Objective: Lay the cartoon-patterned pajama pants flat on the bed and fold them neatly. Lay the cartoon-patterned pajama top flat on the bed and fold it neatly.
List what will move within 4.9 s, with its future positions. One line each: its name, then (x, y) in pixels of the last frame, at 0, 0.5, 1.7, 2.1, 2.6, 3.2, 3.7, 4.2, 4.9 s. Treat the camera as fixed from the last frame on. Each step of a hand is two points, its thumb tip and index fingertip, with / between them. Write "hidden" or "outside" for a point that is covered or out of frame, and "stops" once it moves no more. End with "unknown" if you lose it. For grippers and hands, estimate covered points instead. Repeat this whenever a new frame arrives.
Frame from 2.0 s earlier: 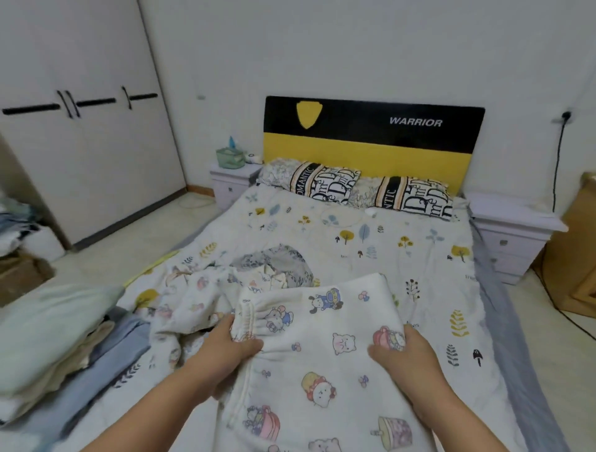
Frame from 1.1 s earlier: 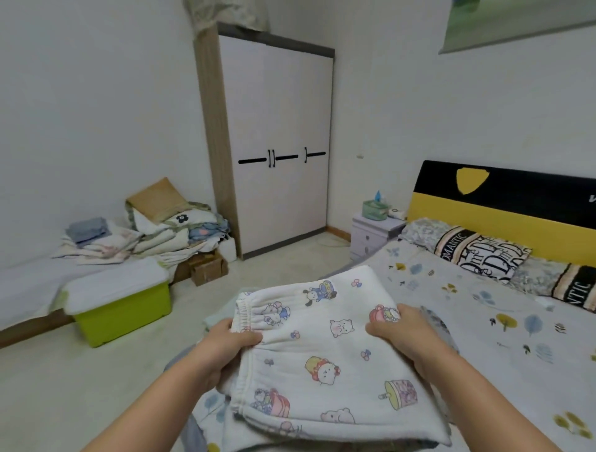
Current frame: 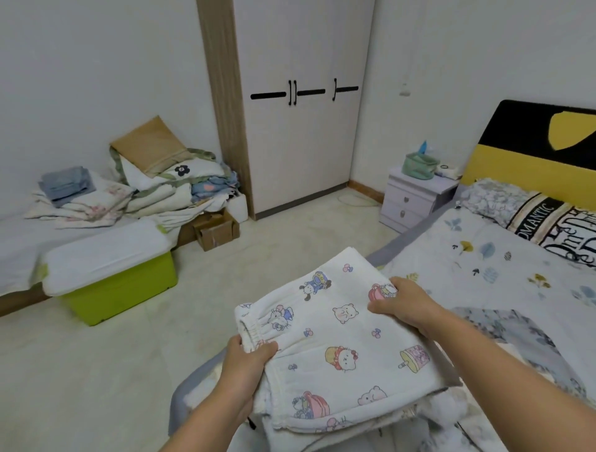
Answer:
cartoon-patterned pajama pants: (340, 345) (307, 347) (293, 351) (300, 331) stops
cartoon-patterned pajama top: (475, 410) (475, 410) (475, 410) (475, 410) (475, 410) (475, 410) (475, 410) (459, 383) (475, 407)
left hand: (282, 345)/(268, 333) (278, 352)/(259, 348) (288, 341)/(273, 320) (285, 337)/(272, 341) (300, 330)/(299, 334) (451, 427)/(444, 425) outside (515, 439)/(504, 421) (539, 392)/(539, 398)
right hand: (368, 309)/(375, 297) (325, 306)/(326, 291) (293, 321)/(302, 299) (307, 316)/(305, 315) (329, 359)/(328, 359) outside outside outside (512, 434)/(539, 386)

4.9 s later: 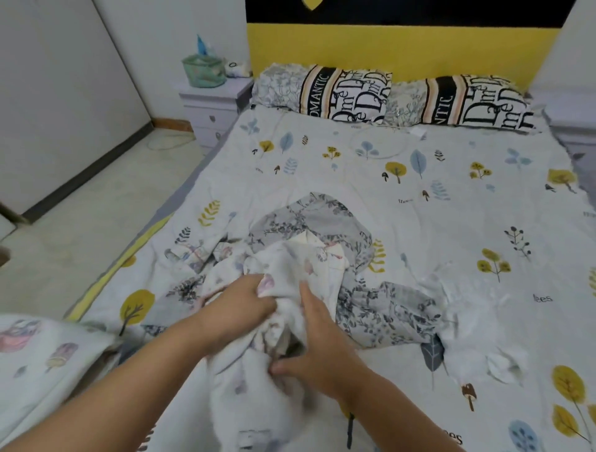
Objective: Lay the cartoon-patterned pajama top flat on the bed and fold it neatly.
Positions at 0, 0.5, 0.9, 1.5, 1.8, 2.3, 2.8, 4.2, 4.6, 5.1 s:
cartoon-patterned pajama top: (265, 331) (410, 275) outside hidden hidden hidden hidden hidden hidden hidden
left hand: (275, 300)/(286, 300) (339, 218)/(371, 162) unknown
right hand: (265, 367)/(294, 280) outside/(532, 113) unknown

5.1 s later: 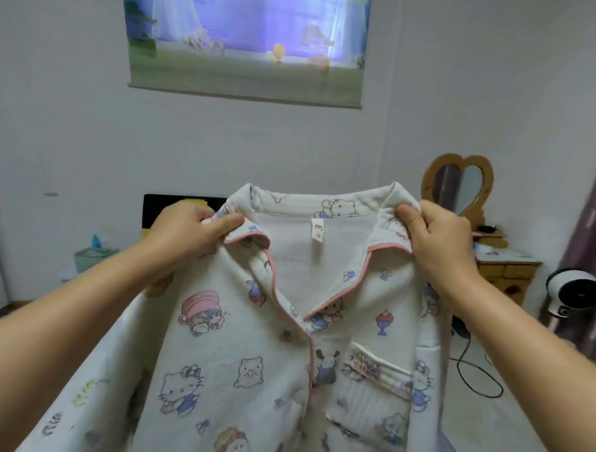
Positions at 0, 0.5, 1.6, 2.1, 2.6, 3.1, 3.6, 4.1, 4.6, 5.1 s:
cartoon-patterned pajama top: (298, 349) outside outside outside outside outside outside outside outside outside
left hand: (247, 216)/(213, 241) (210, 266)/(158, 292) (282, 388)/(258, 393) (327, 384)/(318, 384) (336, 414)/(330, 407) outside outside outside outside outside
right hand: (399, 201)/(400, 228) (444, 252)/(459, 295) (400, 438)/outside (412, 417)/(414, 426) (407, 446)/(414, 438) outside outside outside outside outside

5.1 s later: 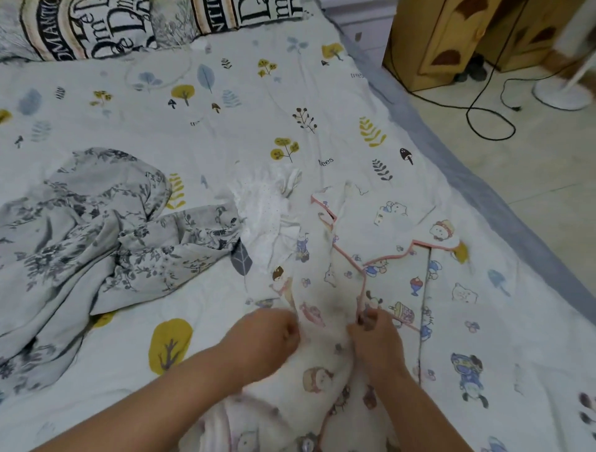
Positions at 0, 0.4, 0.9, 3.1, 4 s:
cartoon-patterned pajama top: (359, 345) (358, 352) (354, 338) (341, 335) (349, 352)
left hand: (297, 330)/(297, 336) (286, 278)/(282, 281) (293, 296)/(285, 281) (330, 310)/(324, 278) (357, 376)/(352, 345)
right hand: (347, 320)/(358, 309) (343, 341)/(332, 332) (328, 302)/(361, 301) (397, 367)/(390, 370) (438, 426)/(445, 395)

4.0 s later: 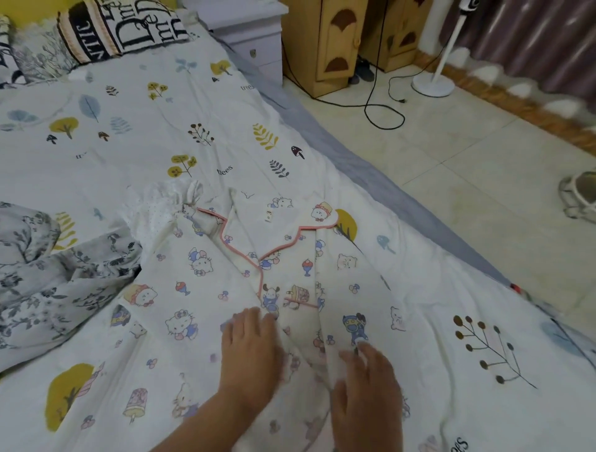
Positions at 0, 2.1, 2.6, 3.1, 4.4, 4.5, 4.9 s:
cartoon-patterned pajama top: (261, 340) (251, 330) (251, 328) (263, 349) (240, 408) (240, 408) (250, 387)
left hand: (277, 361)/(269, 335) (135, 389)/(152, 352) (241, 371)/(231, 324) (280, 385)/(269, 339) outside outside (11, 430)/(29, 439)
right hand: (338, 380)/(342, 350) (330, 231)/(330, 210) (341, 280)/(346, 251) (393, 330)/(395, 337) outside outside outside

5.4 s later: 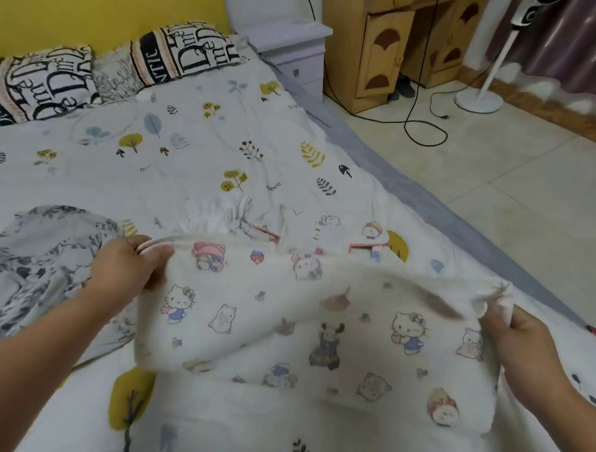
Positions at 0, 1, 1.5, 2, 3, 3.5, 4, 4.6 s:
cartoon-patterned pajama top: (317, 322) (312, 297) (310, 300) (321, 332) (332, 396) (325, 402) (282, 412) (250, 406)
left hand: (170, 245)/(166, 260) (273, 265)/(264, 239) (231, 367)/(256, 303) (215, 378)/(257, 338) (333, 383)/(305, 333) (399, 422)/(379, 369) (238, 348)/(291, 340) (187, 431)/(181, 399)
right hand: (479, 303)/(472, 322) (364, 274)/(381, 251) (370, 341)/(369, 307) (439, 401)/(394, 346) (417, 404)/(414, 356) outside outside outside

